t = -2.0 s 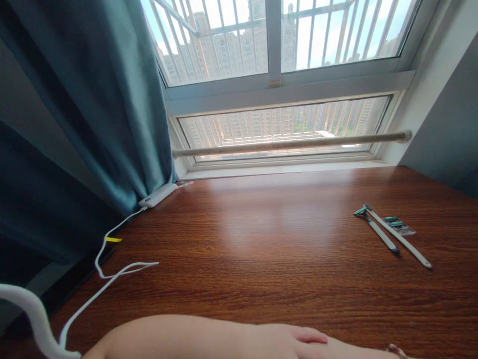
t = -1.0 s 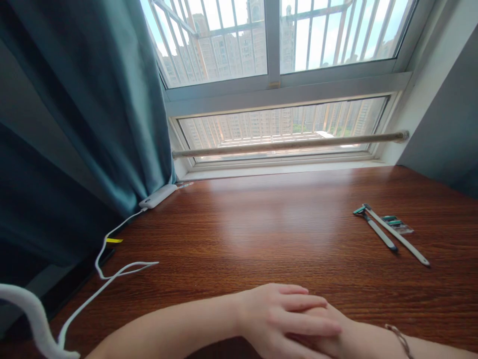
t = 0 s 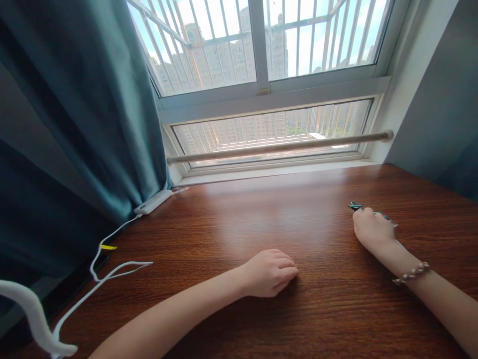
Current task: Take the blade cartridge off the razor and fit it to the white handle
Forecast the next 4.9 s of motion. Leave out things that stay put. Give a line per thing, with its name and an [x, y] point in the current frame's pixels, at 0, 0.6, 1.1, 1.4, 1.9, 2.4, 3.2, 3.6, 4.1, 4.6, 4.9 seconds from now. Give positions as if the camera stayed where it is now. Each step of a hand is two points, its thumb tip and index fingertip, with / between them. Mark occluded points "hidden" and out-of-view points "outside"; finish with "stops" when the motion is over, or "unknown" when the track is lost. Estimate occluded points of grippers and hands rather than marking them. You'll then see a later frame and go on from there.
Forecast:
grey and black razor handle: [358, 210] [325, 232] [290, 250] [285, 247] [276, 245] [268, 236] [267, 229] stops
green and black blade cartridge: [356, 204] [313, 204] [284, 217] [280, 215] [276, 215] [263, 210] [266, 206] [265, 208] stops
white toothbrush: [381, 229] [381, 229] [381, 229] [382, 231] [328, 237] [284, 233] [285, 234] [285, 234] [284, 231] [281, 230] [280, 230]
clear case of spare cartridges: [391, 221] [391, 221] [391, 221] [378, 214] [324, 220] [311, 221] [291, 223] stops
left hand: [292, 280]/[300, 278] [308, 253]/[314, 248] [290, 230]/[296, 236] [284, 227]/[287, 232] [281, 225]/[280, 230] [268, 218]/[270, 220] [267, 217]/[263, 213] [266, 221]/[268, 219] stops
right hand: [359, 219]/[361, 221] [321, 224]/[320, 223] [319, 230]/[314, 225] [361, 208]/[373, 199] [316, 221]/[321, 218] [276, 218]/[285, 214] [290, 227]/[288, 216] [292, 225]/[289, 214] [284, 238]/[286, 227] [281, 240]/[279, 238] [279, 242]/[276, 239]

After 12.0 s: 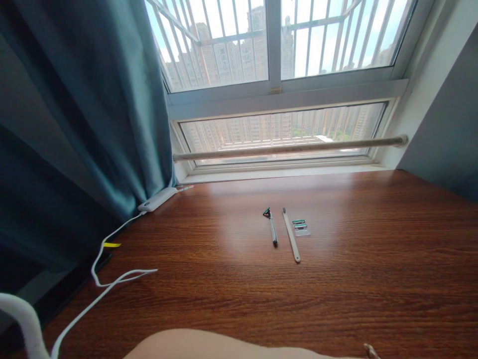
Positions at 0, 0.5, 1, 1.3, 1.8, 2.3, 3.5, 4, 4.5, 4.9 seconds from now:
grey and black razor handle: [273, 229] [273, 229] [273, 230] [273, 227] [280, 223] [275, 218] [288, 234] [287, 234] [286, 233] [278, 227]
green and black blade cartridge: [267, 211] [267, 211] [266, 212] [267, 211] [270, 198] [285, 197] [305, 218] [304, 218] [304, 214] [305, 211]

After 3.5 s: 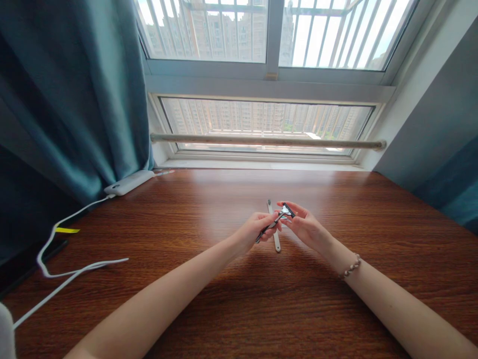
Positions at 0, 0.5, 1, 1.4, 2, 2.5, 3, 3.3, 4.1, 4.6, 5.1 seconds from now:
grey and black razor handle: [271, 225] [270, 225] [269, 224] [262, 218] [247, 230] [245, 228] [247, 219] [252, 223] stops
green and black blade cartridge: [289, 210] [289, 210] [289, 206] [290, 204] [276, 220] [263, 241] stops
white toothbrush: [274, 226] [274, 226] [274, 226] [274, 226] [274, 226] [273, 225] [275, 208] [290, 222] stops
left hand: [277, 212]/[282, 231] [278, 213]/[276, 232] [276, 210]/[279, 229] [271, 206]/[266, 215] [252, 216]/[250, 229] [247, 213]/[248, 225] [253, 219]/[250, 226] [258, 225]/[253, 233] [258, 228]/[258, 230] [259, 227]/[258, 229] [260, 227]/[258, 226]
right hand: [290, 218]/[282, 204] [291, 219]/[283, 204] [293, 215]/[286, 201] [297, 210]/[290, 201] [277, 227]/[273, 220] [270, 239]/[270, 228] [279, 229]/[280, 217] [300, 232]/[296, 230] [301, 232]/[306, 239] [299, 231]/[304, 237] [300, 231]/[302, 233]

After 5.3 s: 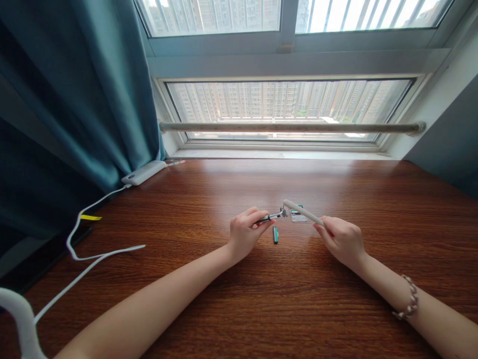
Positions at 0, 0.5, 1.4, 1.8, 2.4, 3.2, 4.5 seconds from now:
white toothbrush: [309, 215] [308, 216] [308, 215] [310, 214] [302, 226] [305, 219] [298, 218]
left hand: [272, 222]/[270, 220] [271, 222]/[270, 220] [270, 219]/[269, 220] [270, 222]/[273, 220] [265, 219]/[267, 220] [269, 221]/[269, 221] [265, 213]/[273, 224]
right hand: [317, 227]/[322, 231] [315, 228]/[326, 238] [316, 227]/[322, 237] [319, 227]/[314, 238] [311, 231]/[305, 252] [313, 229]/[305, 243] [311, 233]/[303, 220]

